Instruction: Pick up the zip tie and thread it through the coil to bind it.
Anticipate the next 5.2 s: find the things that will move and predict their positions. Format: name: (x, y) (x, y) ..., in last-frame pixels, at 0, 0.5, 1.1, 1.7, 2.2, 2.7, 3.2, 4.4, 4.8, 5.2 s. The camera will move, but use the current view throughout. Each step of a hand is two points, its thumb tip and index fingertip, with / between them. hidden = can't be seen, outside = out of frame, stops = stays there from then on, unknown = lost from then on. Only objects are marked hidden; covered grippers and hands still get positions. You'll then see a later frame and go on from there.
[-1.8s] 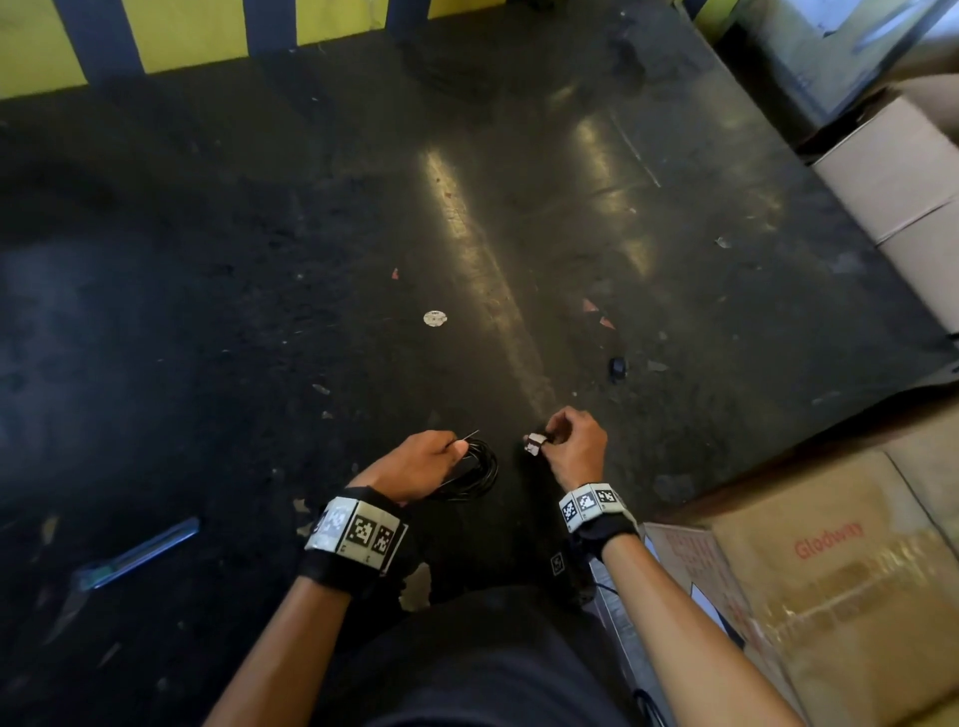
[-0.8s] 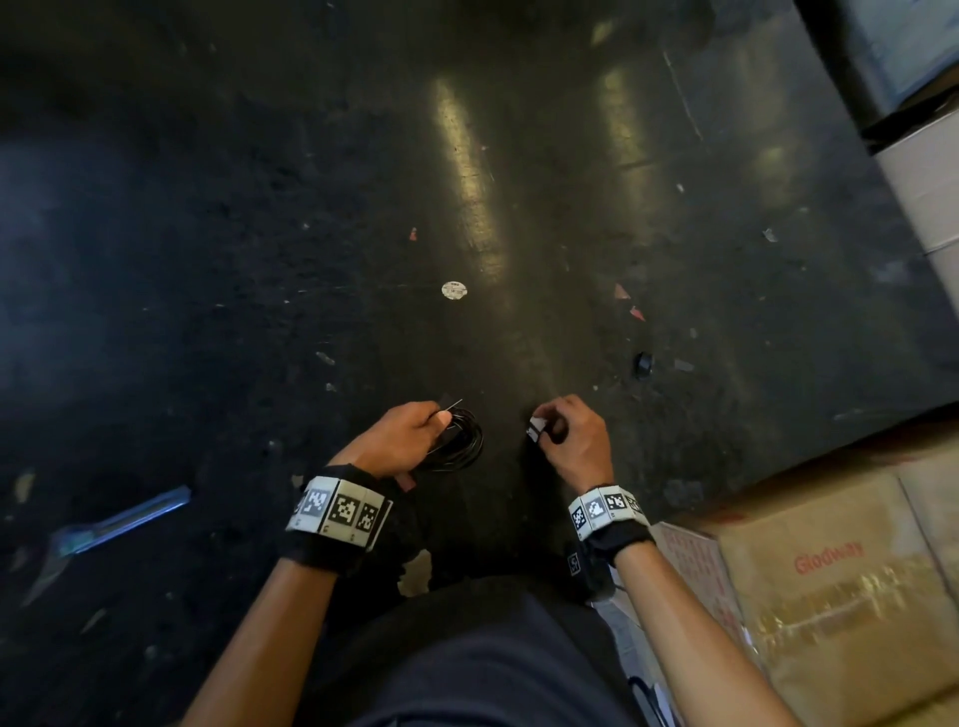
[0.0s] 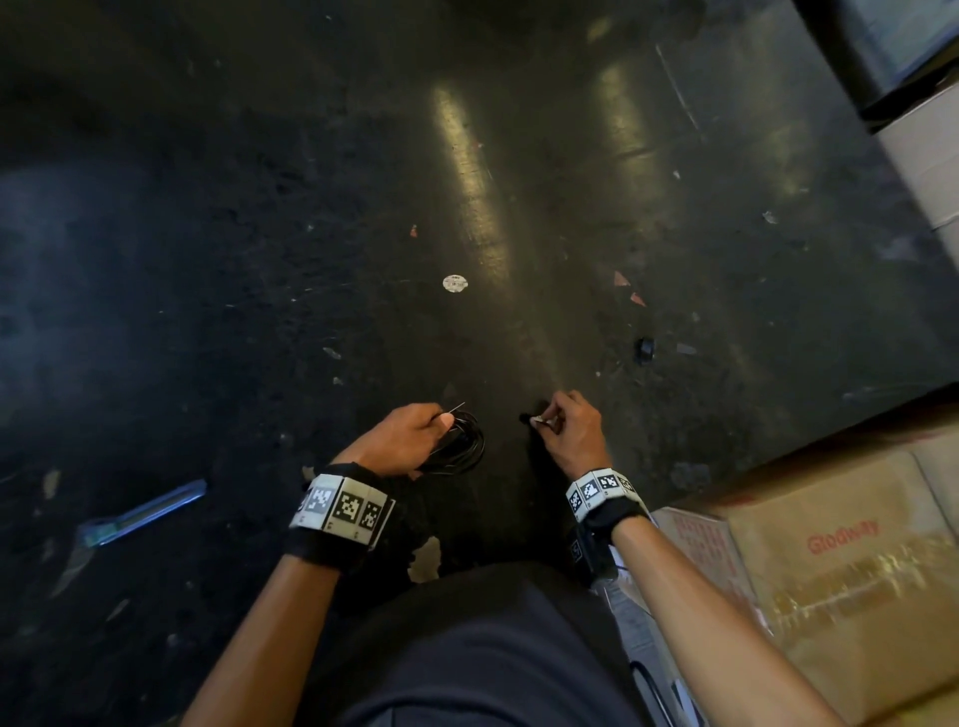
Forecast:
coiled black cable: (454, 442) (473, 425) (501, 448) (496, 449) (495, 456) (492, 462) (489, 462) (501, 446) (506, 440) (514, 439)
black cable tie with white backing: (535, 420) (539, 377) (544, 355) (552, 370) (551, 368) (529, 390) (518, 420) (521, 410) (528, 401) (531, 386)
left hand: (450, 417)/(454, 437) (466, 398)/(462, 425) (501, 409)/(493, 440) (493, 414)/(488, 444) (492, 419)/(485, 450) (492, 424)/(488, 454) (492, 427)/(506, 442) (494, 408)/(496, 427) (500, 397)/(496, 433) (511, 398)/(505, 431)
right hand: (535, 425)/(547, 425) (525, 385)/(534, 367) (528, 373)/(533, 342) (541, 384)/(534, 362) (537, 374)/(528, 363) (514, 394)/(509, 373) (508, 419)/(495, 399) (521, 432)/(506, 390) (523, 410)/(516, 398) (542, 381)/(529, 398)

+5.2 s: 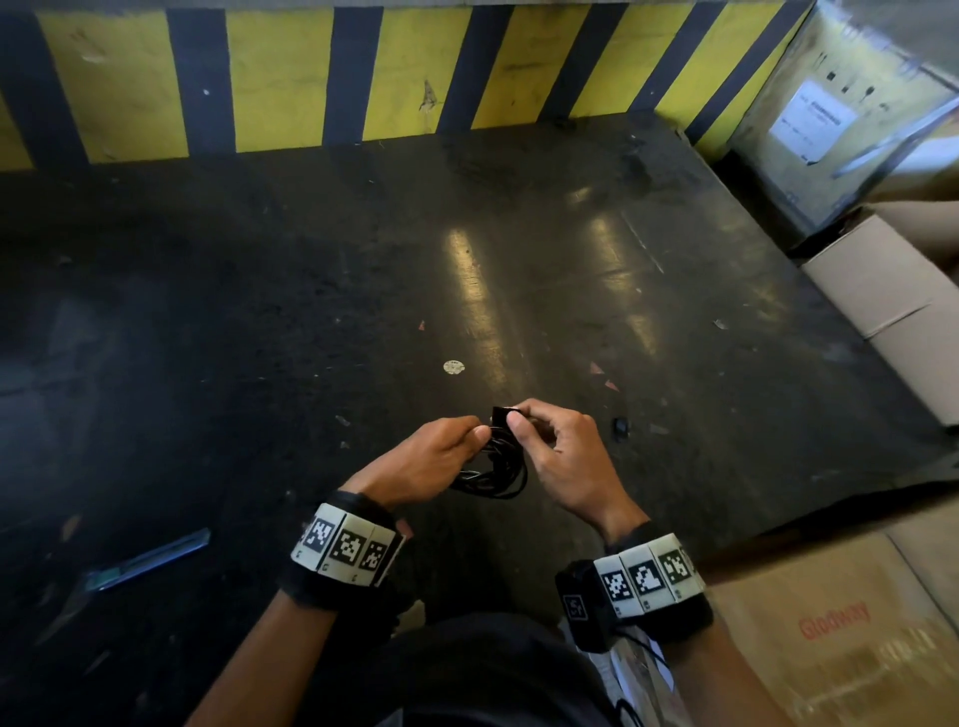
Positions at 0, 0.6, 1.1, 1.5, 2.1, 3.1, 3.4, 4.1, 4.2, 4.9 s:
coiled black cable: (490, 463) (491, 464) (500, 459) (500, 468) (502, 458) (502, 463) (506, 466) (523, 454) (521, 453) (497, 391)
black cable tie with white backing: (503, 417) (504, 420) (516, 413) (516, 425) (515, 413) (523, 428) (526, 433) (533, 411) (537, 405) (482, 341)
left hand: (487, 427)/(483, 457) (487, 425)/(490, 451) (498, 422)/(494, 449) (498, 429)/(502, 458) (494, 421)/(509, 441) (498, 418)/(507, 446) (504, 423)/(516, 447) (512, 409)/(522, 434) (510, 409)/(523, 432) (467, 361)/(483, 382)
right hand: (511, 412)/(502, 428) (503, 489)/(492, 415) (512, 466)/(506, 408) (506, 454)/(509, 411) (516, 463)/(510, 401) (520, 437)/(516, 417) (519, 440)/(516, 418) (534, 408)/(528, 402) (527, 417)/(526, 401) (521, 403)/(519, 386)

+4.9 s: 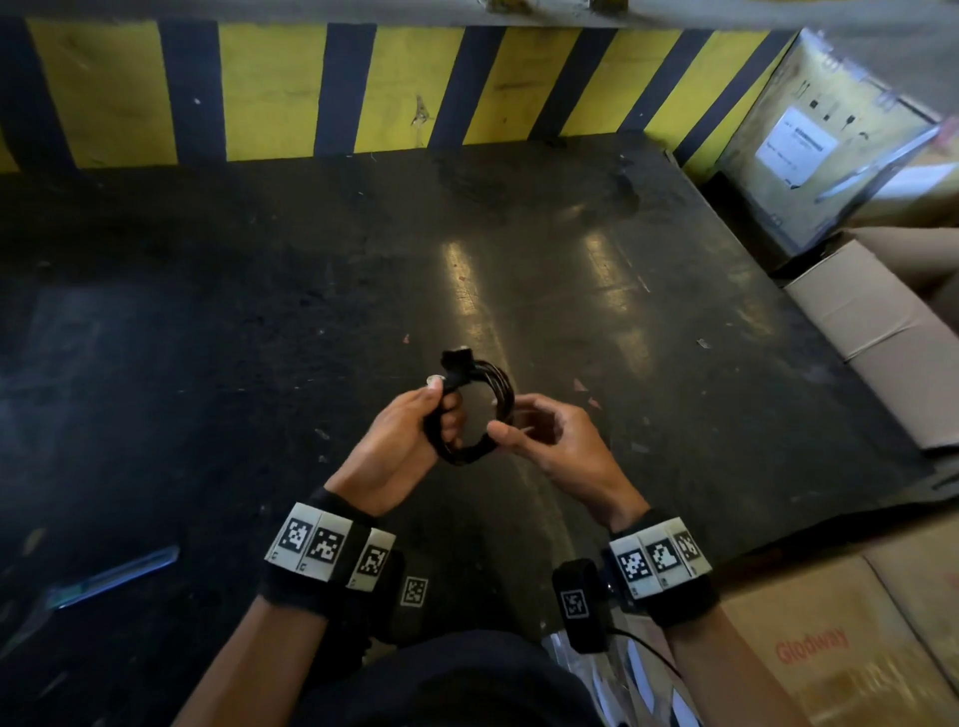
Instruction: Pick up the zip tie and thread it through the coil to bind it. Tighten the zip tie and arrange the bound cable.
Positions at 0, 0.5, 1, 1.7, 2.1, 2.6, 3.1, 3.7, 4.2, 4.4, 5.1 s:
coiled black cable: (470, 412) (480, 373) (481, 456) (463, 453) (445, 436) (451, 434) (431, 433) (428, 438) (419, 438) (420, 438) (442, 465)
black cable tie with white backing: (457, 361) (426, 366) (441, 488) (433, 486) (418, 471) (423, 470) (404, 471) (400, 475) (392, 474) (392, 475) (396, 487)
small black cable tie: hidden hidden hidden (603, 443) (603, 437) (576, 479) (575, 488) (580, 486) (550, 460) (533, 432) (480, 415)
left hand: (441, 381)/(456, 403) (408, 373)/(446, 359) (472, 429)/(482, 412) (451, 437)/(450, 426) (432, 421)/(431, 409) (437, 416)/(435, 400) (418, 416)/(416, 398) (415, 418)/(414, 401) (406, 417)/(407, 400) (404, 416)/(406, 401) (429, 446)/(443, 425)
right hand: (494, 425)/(494, 407) (514, 380)/(524, 351) (505, 438)/(503, 408) (598, 445)/(610, 447) (591, 435)/(593, 437) (572, 477)/(577, 479) (569, 486)/(576, 491) (569, 484)/(583, 495) (538, 466)/(535, 456) (516, 440)/(508, 424) (481, 414)/(473, 397)

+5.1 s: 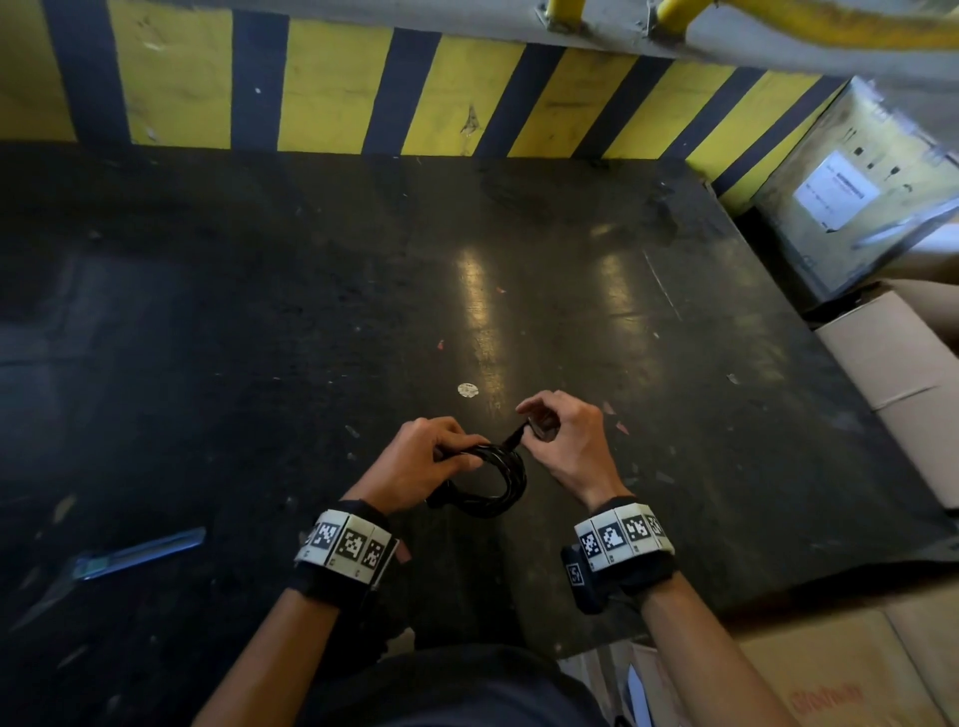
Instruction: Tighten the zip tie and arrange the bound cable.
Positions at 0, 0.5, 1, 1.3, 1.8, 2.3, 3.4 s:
coiled black cable: (485, 478) (497, 478) (506, 482) (498, 479) (503, 477) (500, 451) (469, 387)
black cable tie with white backing: (439, 496) (449, 498) (456, 506) (454, 509) (472, 518) hidden (444, 382)
small black cable tie: (523, 432) (532, 428) (526, 434) (521, 433) (519, 436) (544, 423) (496, 382)
left hand: (475, 459)/(489, 438) (485, 452)/(494, 418) (495, 458)/(494, 450) (489, 447)/(486, 446) (493, 446)/(490, 445) (489, 453)/(477, 445) (444, 383)/(441, 394)
right hand: (525, 430)/(519, 413) (524, 431)/(520, 427) (527, 432)/(504, 433) (516, 487)/(508, 425) (514, 441)/(514, 423) (530, 418)/(529, 423) (495, 386)/(495, 387)

